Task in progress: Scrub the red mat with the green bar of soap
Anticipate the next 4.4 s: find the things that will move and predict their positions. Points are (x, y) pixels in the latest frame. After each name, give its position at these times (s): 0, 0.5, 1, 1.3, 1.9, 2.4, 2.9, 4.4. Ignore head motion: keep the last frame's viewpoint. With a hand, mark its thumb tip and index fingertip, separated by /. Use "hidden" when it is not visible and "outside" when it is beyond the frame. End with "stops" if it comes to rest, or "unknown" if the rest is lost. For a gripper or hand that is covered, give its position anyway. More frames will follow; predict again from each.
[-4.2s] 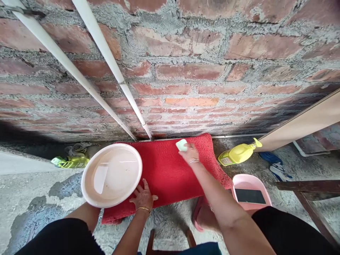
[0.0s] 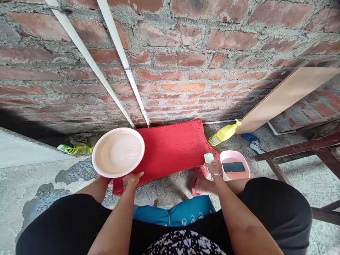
pale green bar of soap: hidden (220, 159) (205, 153) (167, 160) (186, 150) (202, 148) (161, 157) (211, 154)

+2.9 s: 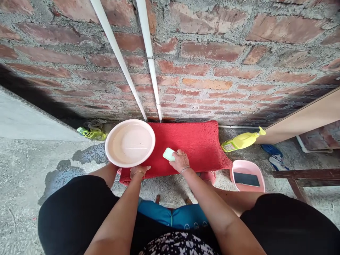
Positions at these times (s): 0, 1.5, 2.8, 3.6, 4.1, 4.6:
pale green bar of soap: (169, 154) (224, 161) (194, 156) (225, 164) (183, 168) (187, 158)
right hand: (172, 162)/(173, 156) (216, 163)/(221, 164) (190, 162)/(196, 160) (217, 167)/(223, 169) (185, 176)/(186, 172) (184, 163)/(189, 160)

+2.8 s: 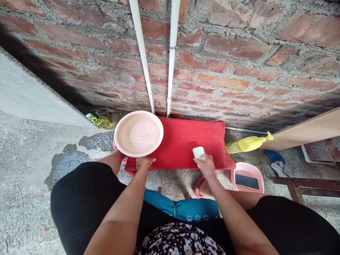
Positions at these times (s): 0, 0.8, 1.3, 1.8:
pale green bar of soap: (199, 153) (229, 164) (187, 164) (193, 154)
right hand: (195, 159)/(200, 157) (221, 166)/(226, 169) (188, 172)/(190, 168) (188, 158)/(194, 157)

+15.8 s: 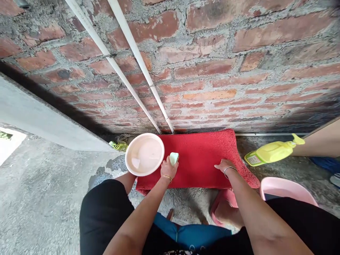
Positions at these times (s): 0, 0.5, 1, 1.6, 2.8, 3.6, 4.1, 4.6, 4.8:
pale green bar of soap: (174, 159) (173, 148) (176, 142) (174, 138) (201, 155) (179, 157) (205, 169) (183, 169) (198, 178)
left hand: (177, 163)/(169, 157) (179, 151)/(170, 146) (182, 145)/(173, 141) (181, 140)/(173, 138) (202, 161)/(196, 151) (185, 163)/(177, 156) (207, 177)/(200, 164) (188, 177)/(181, 168) (200, 186)/(194, 173)

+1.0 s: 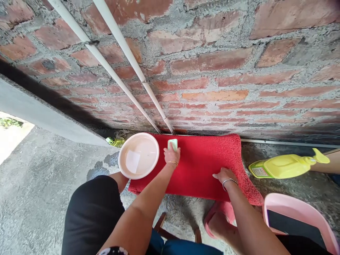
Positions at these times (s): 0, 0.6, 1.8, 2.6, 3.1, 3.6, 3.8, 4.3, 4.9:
pale green bar of soap: (173, 145) (171, 141) (199, 162) (175, 162) (202, 178) (178, 175) (193, 187) (170, 175) (161, 184)
left hand: (180, 149)/(170, 144) (179, 144)/(170, 140) (200, 169)/(194, 156) (181, 169)/(173, 160) (203, 187)/(197, 172) (183, 185)/(176, 174) (194, 197)/(190, 181) (175, 183)/(168, 173) (167, 190)/(158, 182)

